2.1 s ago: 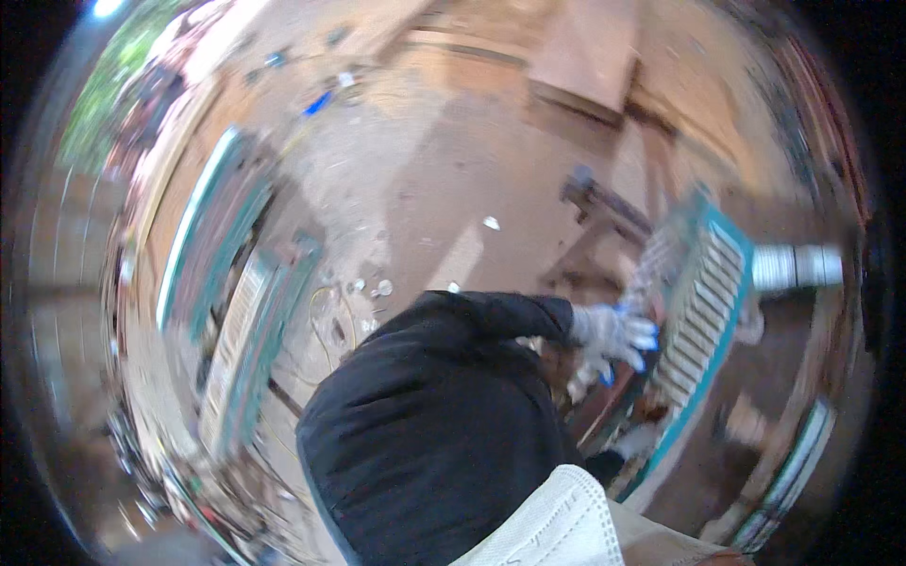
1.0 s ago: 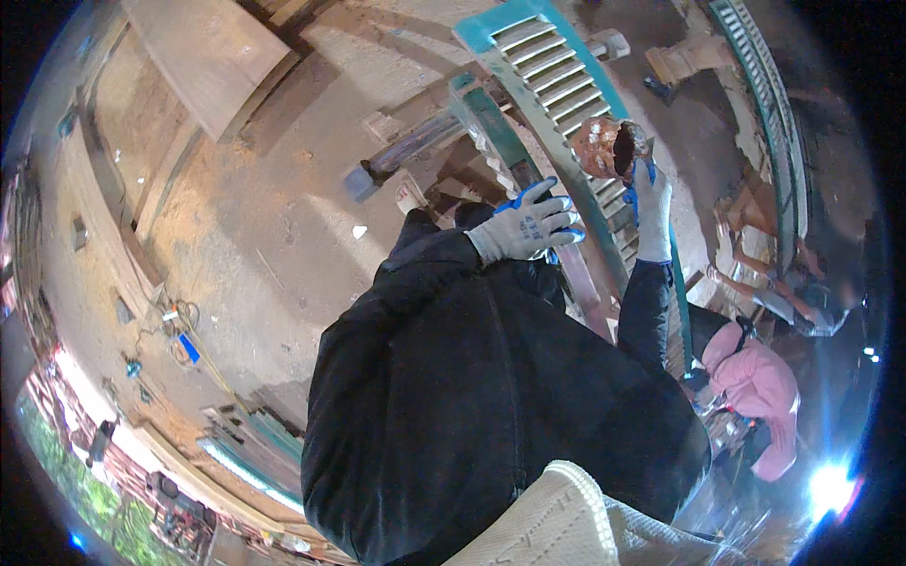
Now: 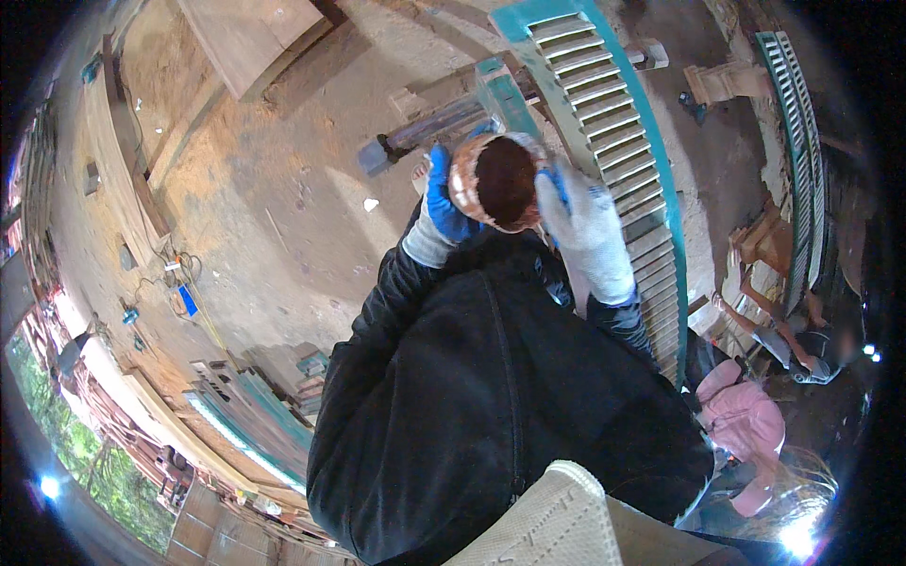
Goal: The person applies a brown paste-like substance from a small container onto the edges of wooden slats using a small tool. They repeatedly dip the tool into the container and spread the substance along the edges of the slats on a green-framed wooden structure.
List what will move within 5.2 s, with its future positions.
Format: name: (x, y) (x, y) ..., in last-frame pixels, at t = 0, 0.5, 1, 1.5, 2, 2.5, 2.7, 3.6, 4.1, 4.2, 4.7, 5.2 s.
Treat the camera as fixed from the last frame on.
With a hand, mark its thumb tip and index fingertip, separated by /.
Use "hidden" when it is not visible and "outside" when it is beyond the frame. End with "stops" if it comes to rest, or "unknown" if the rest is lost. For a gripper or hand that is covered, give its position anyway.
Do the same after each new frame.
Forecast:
small paste-crusted container of brown filler: (498, 180) (456, 195) (452, 201) stops
small metal putty knife: hidden hidden (466, 233) (471, 226) (483, 225) (538, 116) (529, 76) (502, 75) (503, 69) (503, 70) (510, 66) (504, 71)
left hand: (424, 144)/(489, 134) (379, 178)/(443, 153) (377, 194)/(432, 141) (388, 203)/(429, 143) (387, 196)/(432, 144) (392, 195)/(438, 151) unknown
right hand: (549, 196)/(540, 174) (528, 209)/(517, 177) (501, 237)/(491, 222) (489, 241)/(490, 221) (512, 219)/(508, 215) (566, 140)/(553, 124) (550, 97)/(543, 67) (547, 91)/(509, 69) (543, 92)/(507, 74) (545, 92)/(511, 72) (546, 89)/(517, 65) (547, 97)/(509, 75)

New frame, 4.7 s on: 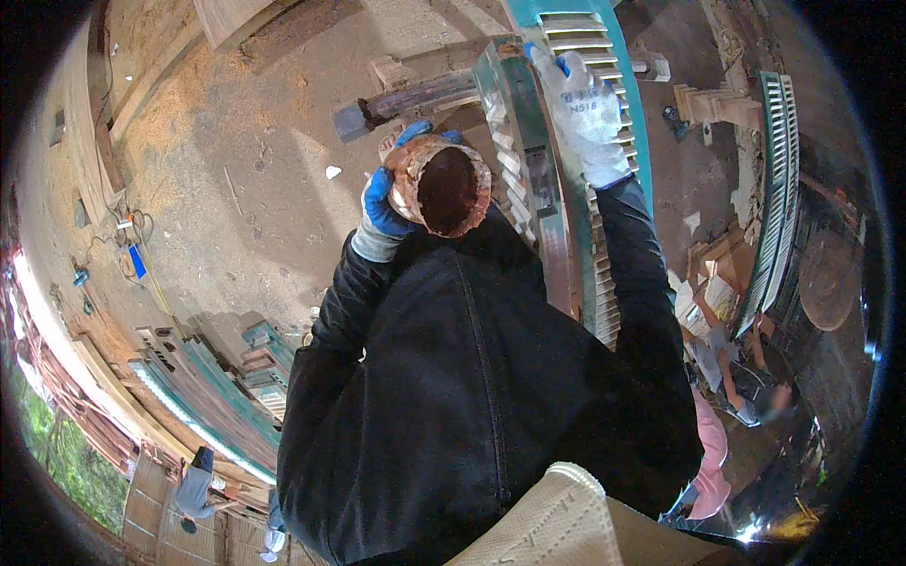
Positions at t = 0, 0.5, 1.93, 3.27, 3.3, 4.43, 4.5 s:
small paste-crusted container of brown filler: (440, 185) (438, 185) (405, 179) stops
small metal putty knife: (522, 48) (515, 52) (518, 48) (514, 50) (514, 46) (513, 61) (510, 64)
left hand: (366, 166)/(424, 126) (365, 165)/(423, 125) (335, 163)/(398, 130) (336, 172)/(396, 137) (337, 171)/(397, 137) (338, 165)/(392, 133) (338, 165)/(391, 133)
right hand: (553, 79)/(531, 49) (552, 87)/(520, 57) (555, 79)/(526, 51) (552, 81)/(531, 52) (551, 83)/(527, 54) (553, 94)/(521, 68) (553, 94)/(521, 68)

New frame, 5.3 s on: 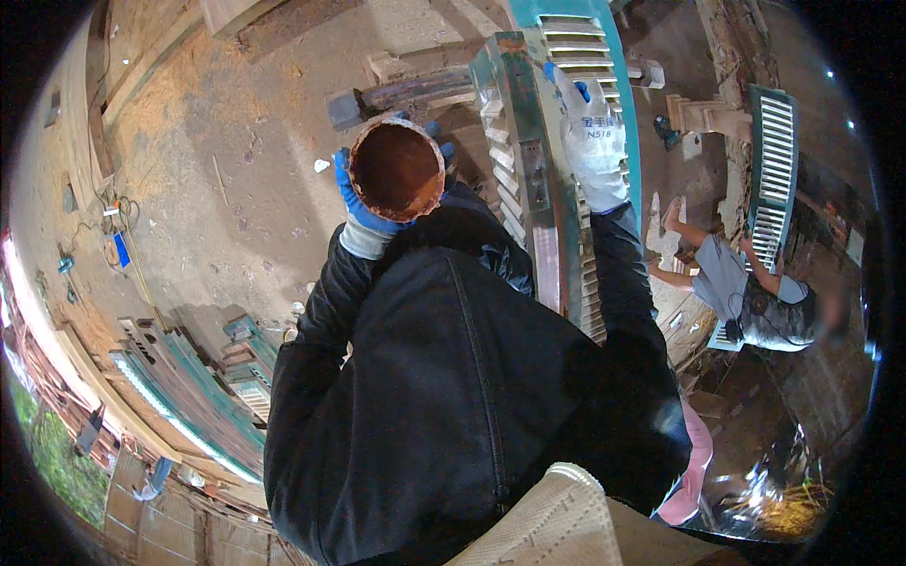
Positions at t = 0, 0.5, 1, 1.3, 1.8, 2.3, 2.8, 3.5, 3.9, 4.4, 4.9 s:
small paste-crusted container of brown filler: (396, 168) (396, 168) (395, 169) (394, 171) (401, 165) (427, 129) (420, 133) (418, 136) (418, 137) (416, 151) (375, 175)
small metal putty knife: (541, 55) (517, 58) (525, 59) (528, 62) (560, 47) hidden hidden hidden hidden hidden (539, 77)
left hand: (339, 150)/(391, 124) (340, 148)/(394, 123) (342, 147)/(393, 122) (344, 149)/(395, 124) (360, 164)/(407, 131) (363, 124)/(417, 99) (356, 127)/(415, 104) (357, 126)/(415, 106) (354, 128)/(416, 107) (395, 165)/(405, 120) (378, 161)/(389, 130)
right hand: (570, 105)/(552, 68) (556, 93)/(527, 65) (560, 86)/(534, 58) (559, 90)/(536, 62) (568, 94)/(565, 59) (590, 72)/(584, 53) (590, 67)/(584, 52) (585, 73)/(579, 60) (586, 74)/(579, 61) (584, 102)/(574, 86) (553, 114)/(550, 84)

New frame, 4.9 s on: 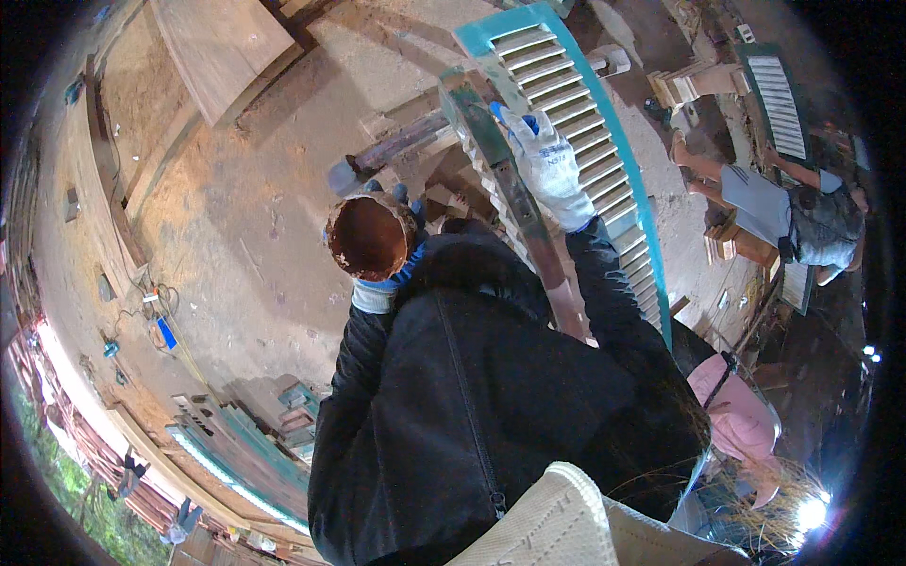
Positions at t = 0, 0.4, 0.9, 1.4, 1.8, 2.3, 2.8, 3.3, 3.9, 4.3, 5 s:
small paste-crusted container of brown filler: (372, 235) (369, 236) (373, 237) (376, 238) (377, 236) (376, 238) (364, 218) (356, 169) (349, 178) (354, 186) (357, 186)
small metal putty knife: (488, 103) (470, 109) (475, 103) (476, 114) (481, 115) (474, 93) (535, 139) (471, 107) (473, 110) (469, 119) (474, 113)
left hand: (372, 222)/(375, 191) (365, 223)/(372, 195) (373, 226)/(389, 197) (353, 225)/(375, 195) (350, 222)/(377, 194) (355, 223)/(381, 196) (374, 213)/(393, 180) (395, 183)/(392, 144) (385, 187)/(388, 156) (403, 198)/(395, 163) (383, 196)/(390, 163)
right hand: (514, 134)/(500, 106) (508, 141)/(482, 111) (517, 136)/(489, 108) (515, 144)/(485, 116) (519, 141)/(494, 115) (506, 132)/(485, 100) (539, 176)/(547, 145) (475, 157)/(480, 119) (487, 157)/(482, 117) (485, 162)/(480, 123) (484, 164)/(481, 125)

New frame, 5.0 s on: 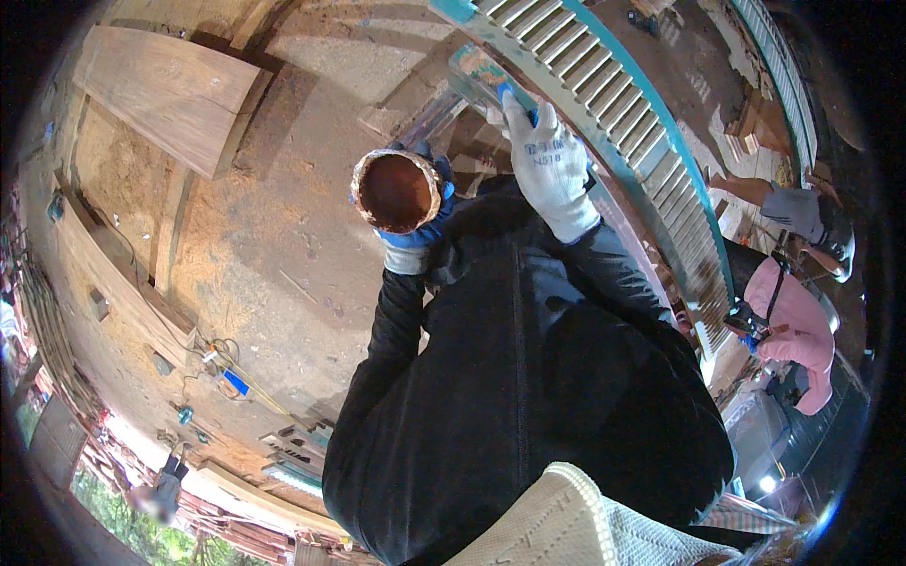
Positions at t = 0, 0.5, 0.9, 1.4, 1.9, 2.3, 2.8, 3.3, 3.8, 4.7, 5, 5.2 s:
left hand: (429, 194)/(421, 157) (417, 182)/(410, 156) (400, 183)/(411, 158) (423, 183)/(414, 156) (425, 183)/(415, 156) (420, 186)/(410, 162) (394, 191)/(403, 164) (404, 191)/(405, 167) (427, 190)/(414, 165) (440, 186)/(421, 156) (444, 190)/(430, 159) (449, 196)/(439, 164)
right hand: (523, 134)/(508, 95) (528, 128)/(511, 90) (528, 120)/(510, 81) (510, 128)/(496, 85) (510, 125)/(497, 83) (509, 116)/(494, 77) (515, 119)/(500, 75) (531, 118)/(518, 76) (525, 126)/(509, 87) (532, 127)/(513, 88) (542, 125)/(522, 87) (529, 132)/(510, 96)

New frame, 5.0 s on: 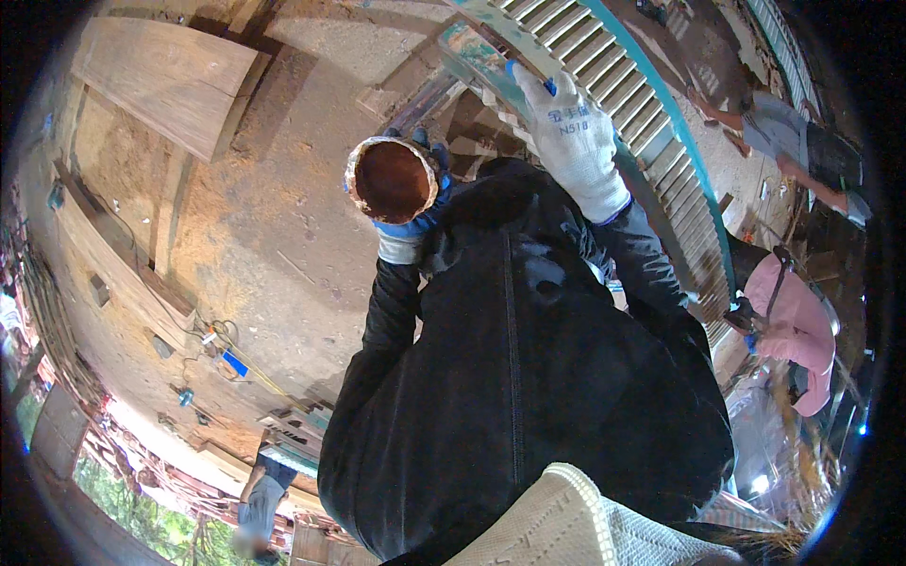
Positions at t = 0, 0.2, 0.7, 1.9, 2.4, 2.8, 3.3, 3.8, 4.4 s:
small paste-crusted container of brown filler: (392, 178) (392, 179) (391, 179) (429, 179) (525, 157) (628, 176) (637, 176) (643, 190) (631, 195)
small metal putty knife: (504, 61) (491, 68) (518, 56) (666, 269) (652, 241) (663, 244) (654, 358) (665, 316) (620, 283)
left hand: (437, 171)/(424, 139) (443, 177)/(433, 144) (452, 184)/(436, 145) (449, 131)/(498, 132) (544, 120)/(580, 121) (640, 161)/(662, 179) (651, 166)/(670, 186) (658, 171)/(674, 192) (643, 177)/(657, 199)
right hand: (538, 106)/(517, 67) (525, 113)/(505, 76) (548, 99)/(537, 58) (657, 274)/(671, 262) (633, 262)/(663, 250) (643, 262)/(669, 257) (646, 355)/(651, 355) (660, 325)/(660, 313) (605, 297)/(611, 299)

